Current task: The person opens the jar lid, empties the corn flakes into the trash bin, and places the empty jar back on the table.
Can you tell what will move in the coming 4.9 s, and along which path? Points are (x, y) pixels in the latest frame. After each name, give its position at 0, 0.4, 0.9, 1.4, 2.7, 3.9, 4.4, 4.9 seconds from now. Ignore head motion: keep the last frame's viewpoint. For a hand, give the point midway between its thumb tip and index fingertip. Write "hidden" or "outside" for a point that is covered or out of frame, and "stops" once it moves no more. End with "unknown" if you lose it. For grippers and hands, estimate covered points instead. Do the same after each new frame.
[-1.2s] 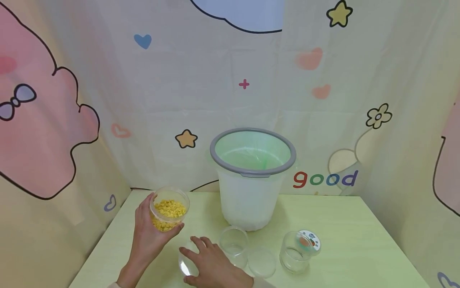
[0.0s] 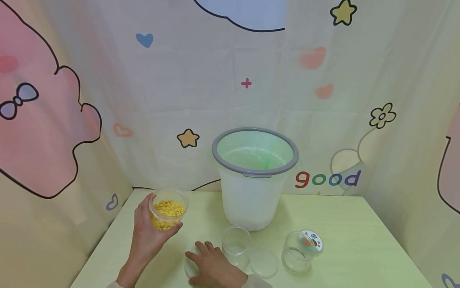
clear plastic corn flakes jar: (167, 210) (165, 209) (165, 207) (167, 200) (186, 181) (207, 163) (215, 152) (219, 142)
left hand: (172, 205) (171, 204) (171, 201) (172, 196) (191, 179) (210, 162) (217, 152) (221, 143)
right hand: (192, 261) (188, 260) (188, 256) (191, 249) (234, 214) (280, 156) (282, 144) (282, 139)

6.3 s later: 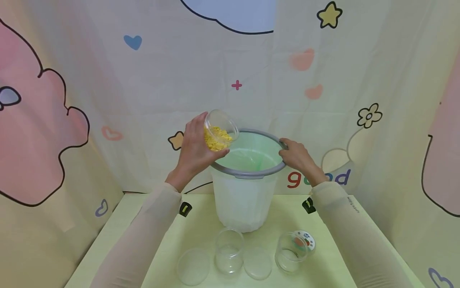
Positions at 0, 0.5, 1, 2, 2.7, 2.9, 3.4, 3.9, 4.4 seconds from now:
clear plastic corn flakes jar: (219, 132) (226, 129) (230, 131) (229, 130) (228, 133) stops
left hand: (221, 133) (227, 131) (232, 132) stops

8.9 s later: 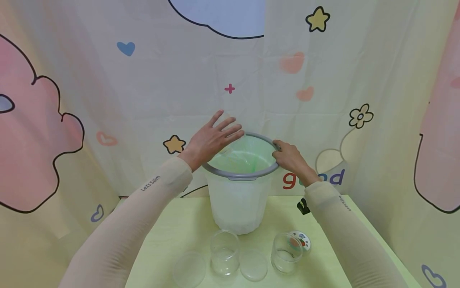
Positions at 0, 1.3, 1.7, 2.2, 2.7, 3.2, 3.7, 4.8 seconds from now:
clear plastic corn flakes jar: (226, 134) (229, 135) (229, 136) (230, 132) (230, 129) (230, 130) (229, 126) (226, 126)
left hand: (229, 141) (229, 149) (229, 150) (229, 145) (229, 143) (230, 144) (232, 134) (222, 126)

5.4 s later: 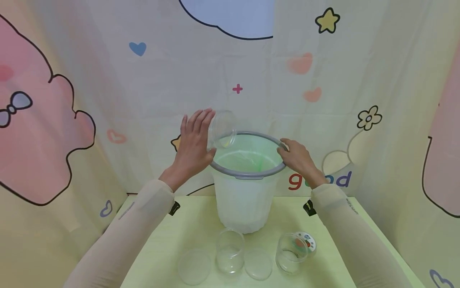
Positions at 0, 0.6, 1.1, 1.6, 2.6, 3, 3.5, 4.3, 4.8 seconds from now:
clear plastic corn flakes jar: (219, 130) (208, 136) (201, 139) (194, 147) (184, 172) (184, 184) (186, 194) (195, 206) (198, 213)
left hand: (216, 132) (204, 137) (200, 141) (193, 149) (186, 172) (187, 183) (188, 192) (196, 203) (199, 209)
right hand: (278, 143) (272, 139) (269, 143) (269, 155) (268, 192) (266, 205) (268, 221) (269, 239) (264, 245)

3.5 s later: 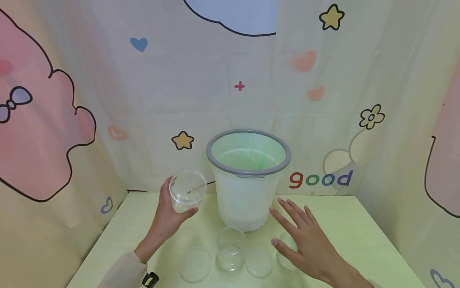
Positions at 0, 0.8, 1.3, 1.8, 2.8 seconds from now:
clear plastic corn flakes jar: (188, 192) (196, 203) (199, 211) (200, 215) (198, 220)
left hand: (190, 190) (197, 201) (200, 207) (201, 211) (197, 215)
right hand: (270, 220) (270, 238) (266, 244) (263, 246) (259, 252)

